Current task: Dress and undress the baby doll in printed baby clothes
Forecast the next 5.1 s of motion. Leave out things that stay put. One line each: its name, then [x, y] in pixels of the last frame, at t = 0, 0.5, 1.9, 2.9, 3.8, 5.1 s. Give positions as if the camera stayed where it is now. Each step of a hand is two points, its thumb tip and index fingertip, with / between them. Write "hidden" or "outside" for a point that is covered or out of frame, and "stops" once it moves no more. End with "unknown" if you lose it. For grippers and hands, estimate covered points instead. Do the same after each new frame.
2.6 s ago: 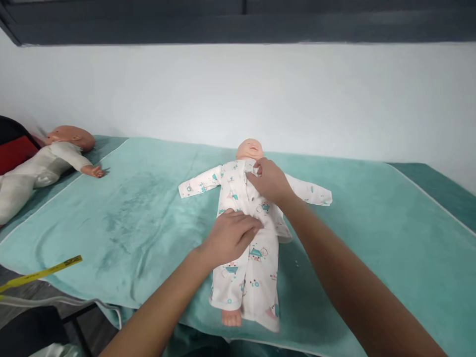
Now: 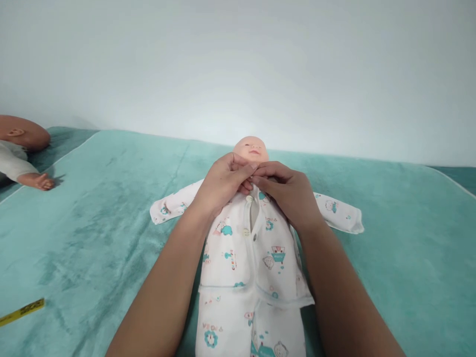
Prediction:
left hand: [258, 166]/[252, 169] [249, 178]/[252, 164] [251, 174]/[250, 162] [237, 179]/[249, 178] [247, 205]/[242, 211] [252, 203]/[250, 200]
right hand: [257, 179]/[254, 178] [254, 181]/[255, 172] [259, 180]/[259, 172] [257, 209]/[263, 220] [254, 198]/[262, 215] [258, 195]/[265, 209]

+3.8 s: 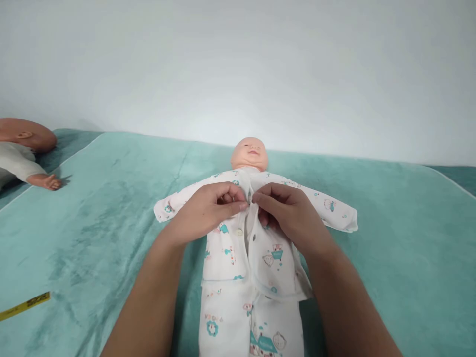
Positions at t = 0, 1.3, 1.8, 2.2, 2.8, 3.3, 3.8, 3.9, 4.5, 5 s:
left hand: [248, 202]/[243, 208] [253, 200]/[251, 198] [253, 198]/[248, 197] [253, 201]/[249, 196] [252, 202]/[249, 198] [253, 195]/[247, 194] [255, 198]/[248, 199] [255, 200]/[248, 200] [249, 203]/[241, 197] [248, 203]/[240, 195]
right hand: [255, 196]/[263, 212] [259, 193]/[265, 206] [258, 194]/[264, 208] [258, 194]/[265, 208] [258, 192]/[265, 207] [258, 192]/[263, 210] [256, 207]/[257, 204] [256, 208]/[257, 202] [252, 203]/[255, 200] [251, 202]/[255, 199]

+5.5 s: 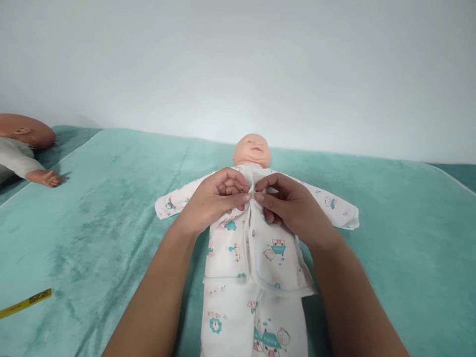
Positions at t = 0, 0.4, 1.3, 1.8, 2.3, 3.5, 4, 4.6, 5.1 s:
left hand: [253, 197]/[246, 191] [249, 203]/[242, 204] [243, 219]/[234, 221] [247, 233]/[236, 239] [257, 229]/[248, 238] [259, 233]/[248, 238] [263, 234]/[247, 237] [261, 231]/[248, 236] [263, 229]/[250, 237]
right hand: [257, 194]/[258, 195] [258, 200]/[263, 204] [259, 228]/[269, 237] [260, 222]/[272, 235] [258, 216]/[271, 230] [258, 225]/[270, 234] [258, 224]/[267, 234] [261, 239]/[262, 232] [249, 238]/[265, 232]

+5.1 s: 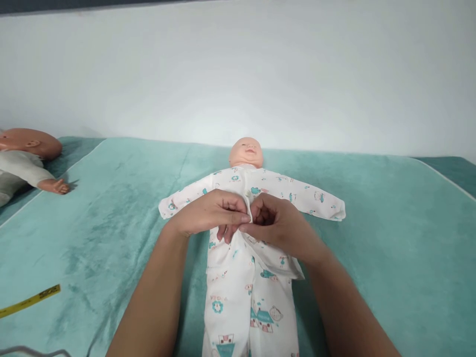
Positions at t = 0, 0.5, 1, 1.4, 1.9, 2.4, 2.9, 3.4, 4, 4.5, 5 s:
white baby shirt with teal prints: [251, 220] [250, 221] [250, 221] [250, 220] [250, 221] [249, 220] [249, 220] [249, 229] [247, 231] [249, 217] [248, 224]
left hand: [253, 220]/[243, 227] [245, 222]/[241, 229] [247, 225]/[244, 231] [236, 226]/[242, 231] [235, 227]/[241, 232] [246, 220]/[243, 226] [254, 216]/[243, 226] [233, 282]/[236, 266] [188, 246]/[189, 240] [161, 203]/[166, 190] [195, 330]/[203, 296]
right hand: [243, 229]/[257, 223] [245, 232]/[259, 224] [249, 230]/[259, 224] [246, 227]/[258, 224] [251, 226]/[259, 225] [249, 220]/[257, 219] [253, 206]/[258, 216] [251, 287]/[254, 273] [290, 258]/[285, 247] [323, 203]/[325, 206] outside

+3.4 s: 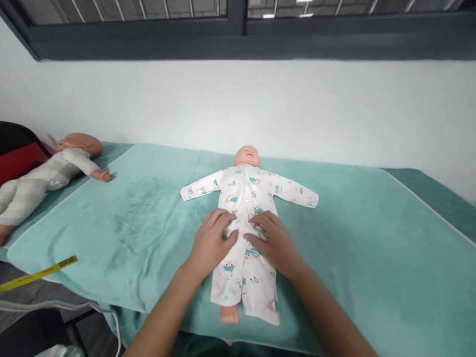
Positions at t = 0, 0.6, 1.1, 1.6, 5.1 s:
left hand: [236, 231]/[238, 222] [206, 212]/[205, 210] [183, 188]/[186, 181] [208, 265]/[214, 245] [226, 216]/[232, 204]
right hand: [248, 234]/[250, 227] [273, 218]/[271, 214] [303, 194]/[305, 197] [270, 312]/[275, 305] [315, 231]/[315, 220]

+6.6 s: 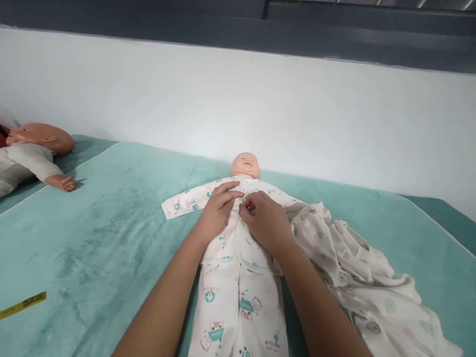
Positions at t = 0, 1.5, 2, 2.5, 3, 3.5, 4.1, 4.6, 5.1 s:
white baby shirt with teal prints: [241, 222] [243, 218] [242, 216] [240, 214] [241, 213] [247, 213] [244, 213] [240, 206] [225, 208]
cream baby garment with pastel spots: [361, 276] [361, 276] [361, 276] [361, 276] [361, 276] [369, 281] [343, 287] stops
left hand: [234, 198]/[246, 200] [246, 229]/[245, 225] [243, 220]/[242, 220] [240, 215]/[245, 216] [232, 206]/[236, 202] [199, 184]/[200, 177] [194, 184]/[197, 187] [213, 190]/[210, 182] [197, 188]/[203, 185]
right hand: [244, 206]/[248, 213] [253, 228]/[262, 238] [251, 217]/[255, 223] [248, 212]/[247, 216] [263, 197]/[266, 206] [304, 222]/[317, 211] [238, 185]/[239, 182] [266, 181]/[263, 179] [227, 194]/[219, 186]

